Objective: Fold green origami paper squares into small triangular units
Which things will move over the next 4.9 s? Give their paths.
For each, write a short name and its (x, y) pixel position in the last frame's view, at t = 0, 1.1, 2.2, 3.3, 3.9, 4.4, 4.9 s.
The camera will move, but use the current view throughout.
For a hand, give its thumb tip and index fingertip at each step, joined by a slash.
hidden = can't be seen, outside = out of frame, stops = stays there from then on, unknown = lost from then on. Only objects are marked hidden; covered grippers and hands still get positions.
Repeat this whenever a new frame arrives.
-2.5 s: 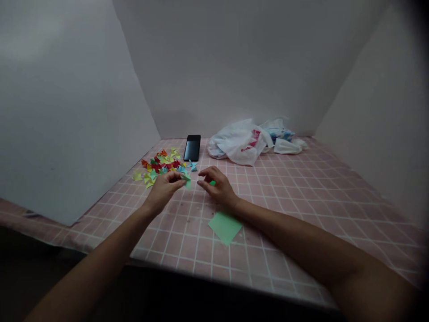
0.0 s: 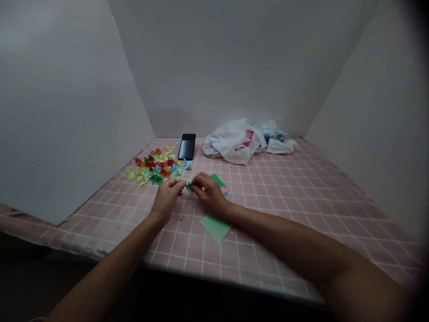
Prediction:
small folded light green origami piece: (189, 187) (190, 187) (190, 187) (142, 188) (137, 191) stops
left hand: (188, 182)/(185, 186) (187, 181)/(185, 184) (186, 181)/(185, 181) (143, 189)/(138, 194) (133, 195)/(131, 197) (165, 195)/(162, 197) (207, 188)/(208, 179)
right hand: (192, 186)/(195, 190) (193, 185)/(196, 186) (193, 186)/(195, 187) (196, 179)/(197, 181) (197, 178)/(198, 179) (202, 173)/(202, 176) (208, 177)/(207, 178)

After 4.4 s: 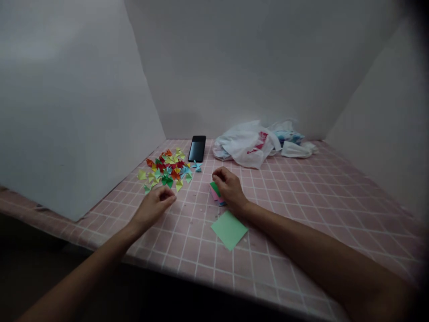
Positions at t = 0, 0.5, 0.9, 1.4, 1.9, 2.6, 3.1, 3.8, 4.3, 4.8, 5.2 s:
light green paper square: (229, 230) (229, 230) (229, 230) (229, 230) (224, 203) (215, 184) (216, 186) (214, 194) (216, 191) (217, 193) (217, 186)
left hand: (176, 197)/(173, 199) (217, 191)/(218, 182) (219, 196)/(218, 178) (218, 193)/(221, 188) (216, 184)/(220, 182) (215, 178)/(211, 178) (210, 180)/(209, 179) (218, 182)/(215, 191) (218, 183)/(216, 191) (220, 184)/(219, 186) (219, 190)/(219, 183)
right hand: (214, 176)/(213, 179) (219, 180)/(217, 181) (226, 168)/(226, 172) (227, 210)/(223, 197) (228, 194)/(233, 196) (221, 179)/(223, 180) (223, 181)/(222, 180) (223, 187)/(222, 188) (220, 184)/(219, 180) (222, 188)/(220, 187) (224, 182)/(225, 180)

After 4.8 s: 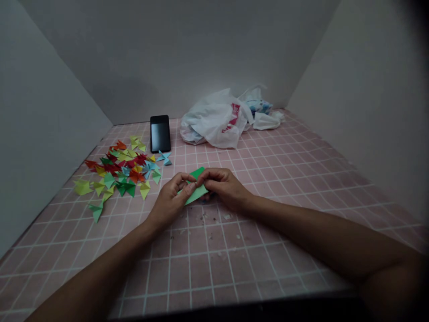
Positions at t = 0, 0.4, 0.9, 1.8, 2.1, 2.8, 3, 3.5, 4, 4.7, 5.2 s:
light green paper square: (196, 193) (195, 184) (188, 179) (190, 181) (191, 181) (191, 182) (191, 182) (191, 184) stops
left hand: (199, 183)/(196, 184) (198, 190)/(197, 181) (187, 179)/(186, 181) (190, 180)/(187, 188) (192, 181)/(190, 190) (192, 182)/(190, 187) (192, 182)/(191, 188) (193, 183)/(191, 186) (194, 183)/(188, 189) stops
right hand: (202, 186)/(199, 186) (203, 179)/(204, 176) (202, 170)/(200, 174) (197, 182)/(199, 181) (197, 181)/(201, 183) (202, 171)/(202, 182) (199, 177)/(201, 183) (199, 179)/(202, 184) (200, 179)/(202, 183) (199, 175)/(201, 187) (196, 183)/(200, 188)

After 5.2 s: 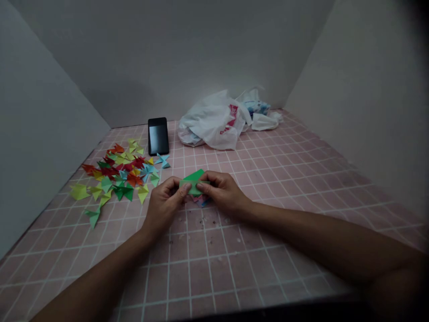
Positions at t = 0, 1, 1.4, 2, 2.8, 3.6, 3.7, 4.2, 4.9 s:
right hand: (195, 186)/(198, 191) (195, 180)/(200, 184) (196, 179)/(204, 188) (195, 181)/(202, 190) (195, 183)/(201, 186) (196, 178)/(202, 188) (197, 175)/(202, 187) (199, 177)/(204, 188) (197, 179)/(203, 191)

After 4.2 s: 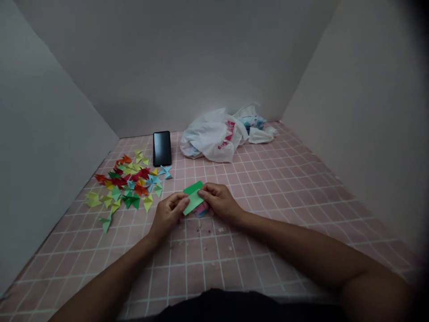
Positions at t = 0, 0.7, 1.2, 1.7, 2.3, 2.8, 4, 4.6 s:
light green paper square: (193, 202) (190, 205) (191, 211) (191, 211) (191, 201) (191, 206) stops
right hand: (197, 192)/(202, 201) (195, 194)/(200, 203) (194, 200)/(197, 201) (195, 201)/(197, 199) (195, 196)/(199, 196) (194, 199)/(198, 197) (200, 202)/(196, 202) (198, 199)/(197, 198)

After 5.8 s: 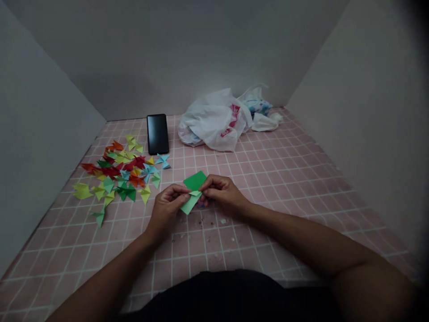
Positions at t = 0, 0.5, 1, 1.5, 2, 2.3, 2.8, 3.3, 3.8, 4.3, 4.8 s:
right hand: (202, 194)/(202, 190) (202, 195)/(201, 192) (204, 196)/(201, 195) (205, 198)/(201, 199) (198, 188)/(201, 193) (196, 187)/(202, 202) (199, 194)/(203, 197) (198, 186)/(202, 197) (196, 188)/(204, 198) (196, 197)/(210, 202) (197, 191)/(205, 198)

